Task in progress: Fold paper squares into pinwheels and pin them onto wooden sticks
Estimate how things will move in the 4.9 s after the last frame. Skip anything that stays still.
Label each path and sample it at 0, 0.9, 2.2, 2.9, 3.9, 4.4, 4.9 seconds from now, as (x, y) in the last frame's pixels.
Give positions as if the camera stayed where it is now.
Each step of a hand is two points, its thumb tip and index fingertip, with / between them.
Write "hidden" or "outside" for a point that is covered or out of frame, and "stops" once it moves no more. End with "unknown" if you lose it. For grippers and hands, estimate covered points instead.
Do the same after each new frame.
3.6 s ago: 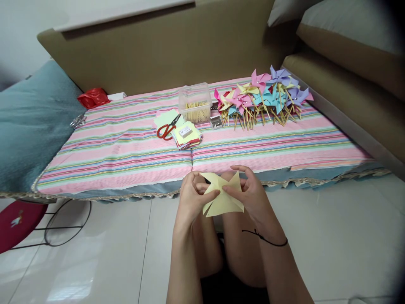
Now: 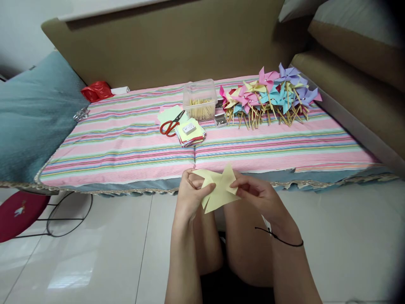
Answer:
yellow paper pinwheel: (219, 187) (219, 187) (222, 187) (222, 188) (215, 179) (204, 171) (207, 169)
left hand: (218, 183)/(197, 172) (222, 183)/(200, 171) (223, 185)/(202, 166) (223, 185)/(202, 166) (212, 176)/(191, 169) (200, 169)/(178, 171) (208, 170)/(184, 171)
right hand: (236, 188)/(232, 189) (222, 185)/(223, 185) (226, 184)/(238, 161) (225, 184)/(239, 161) (249, 169)/(248, 154) unknown

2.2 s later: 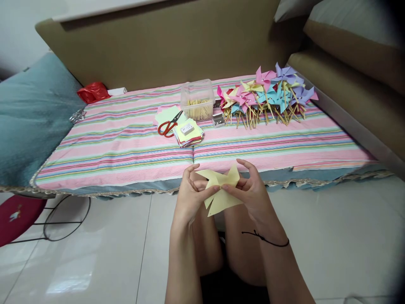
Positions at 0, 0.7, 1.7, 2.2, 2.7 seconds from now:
yellow paper pinwheel: (221, 187) (220, 188) (214, 179) (202, 172) (206, 169)
left hand: (221, 185)/(201, 167) (221, 185)/(200, 167) (210, 176)/(189, 170) (198, 170)/(176, 172) (206, 170)/(182, 172)
right hand: (224, 184)/(237, 161) (223, 185)/(237, 160) (247, 169)/(246, 154) unknown

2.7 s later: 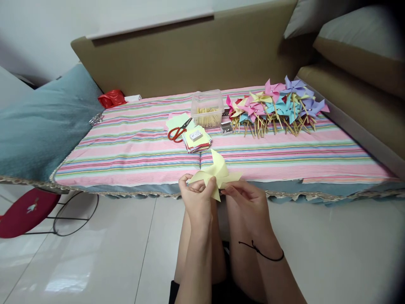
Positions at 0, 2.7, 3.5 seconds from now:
yellow paper pinwheel: (215, 175) (229, 190) (225, 192)
left hand: (215, 176)/(192, 176) (226, 187)/(205, 173) (228, 185)/(207, 172)
right hand: (226, 187)/(223, 187) (233, 186)/(244, 166) (229, 188)/(244, 167)

